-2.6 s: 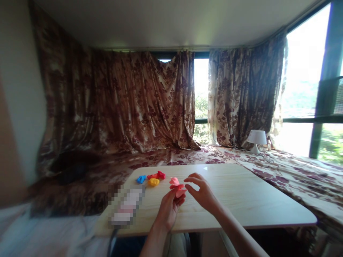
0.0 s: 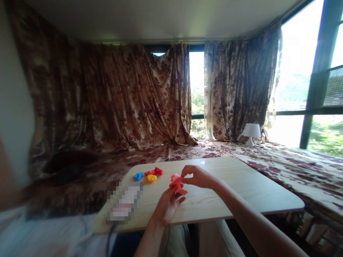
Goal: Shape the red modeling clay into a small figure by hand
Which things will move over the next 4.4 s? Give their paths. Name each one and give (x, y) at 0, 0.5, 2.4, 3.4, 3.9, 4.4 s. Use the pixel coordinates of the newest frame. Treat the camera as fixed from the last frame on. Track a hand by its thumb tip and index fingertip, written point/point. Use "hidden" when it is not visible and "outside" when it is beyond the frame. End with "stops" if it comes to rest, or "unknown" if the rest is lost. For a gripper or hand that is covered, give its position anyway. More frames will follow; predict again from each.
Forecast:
red clay figure: (178, 186) (177, 186) (183, 191) (186, 188) stops
small pinkish-red clay piece: (175, 177) (175, 177) (184, 183) (187, 176) stops
left hand: (176, 185)/(179, 186) (176, 186)/(177, 185) (177, 189)/(179, 187) (187, 199)/(190, 194) (176, 184)/(180, 182) (180, 189)/(185, 186)
right hand: (182, 180)/(181, 180) (181, 179)/(180, 178) (187, 181)/(183, 183) (186, 181)/(190, 188) (191, 181)/(188, 181) (187, 181)/(186, 184)

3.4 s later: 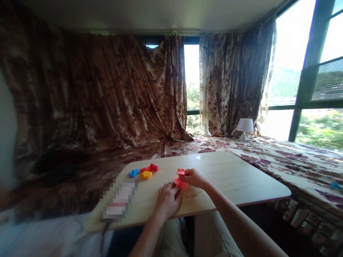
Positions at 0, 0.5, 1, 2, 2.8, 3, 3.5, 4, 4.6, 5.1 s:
left hand: (181, 195)/(185, 189) (171, 181)/(174, 178) (175, 185)/(179, 182) unknown
right hand: (181, 177)/(184, 183) (185, 176)/(183, 177) (182, 177)/(181, 179) (180, 180)/(179, 183) (183, 178)/(179, 178) stops

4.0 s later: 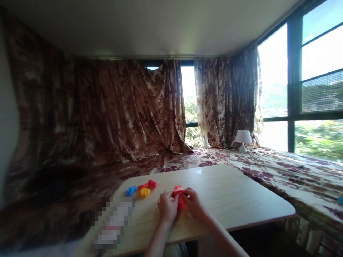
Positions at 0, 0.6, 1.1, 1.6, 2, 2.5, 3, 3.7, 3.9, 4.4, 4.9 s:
right hand: (182, 194)/(178, 195) (182, 194)/(178, 196) (183, 193)/(179, 194) (184, 182)/(182, 186) (178, 187)/(176, 189) (177, 184)/(175, 187) (176, 186)/(174, 187) (181, 184)/(180, 185) (181, 182)/(180, 185) (179, 182)/(178, 185) (177, 182)/(176, 184)

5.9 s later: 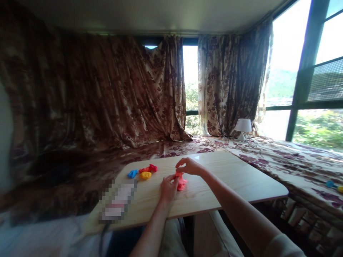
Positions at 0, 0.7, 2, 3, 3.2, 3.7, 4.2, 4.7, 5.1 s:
left hand: (178, 177)/(180, 175) (179, 176)/(180, 175) (178, 177)/(180, 175) (179, 176)/(181, 176) (179, 177)/(181, 176) (180, 177)/(181, 176) (180, 177)/(181, 176) (177, 178)/(180, 174) (174, 170)/(175, 169)
right hand: (178, 170)/(176, 169) (182, 167)/(183, 173) (180, 170)/(178, 172) (181, 170)/(179, 172) (181, 170)/(179, 171) (179, 169)/(178, 171) (180, 168)/(179, 170) (178, 178)/(177, 179) (177, 177)/(177, 181)

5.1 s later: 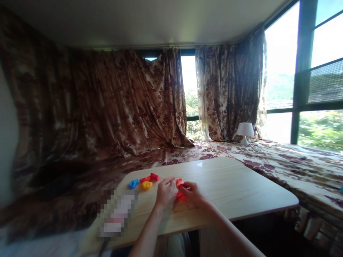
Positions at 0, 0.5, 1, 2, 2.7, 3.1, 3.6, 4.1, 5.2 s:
left hand: (175, 180)/(177, 179) (176, 179)/(178, 180) (176, 181)/(178, 182) (177, 182)/(178, 182) (176, 181)/(177, 183) (177, 179)/(177, 180) (176, 179)/(178, 183) (175, 179)/(177, 180) (182, 187)/(182, 188)
right hand: (179, 187)/(179, 192) (179, 186)/(179, 193) (180, 187)/(180, 194) (180, 187)/(180, 193) (180, 187)/(181, 195) (180, 187)/(181, 195) (180, 187)/(182, 195) (180, 187)/(182, 195) (183, 179)/(181, 181)

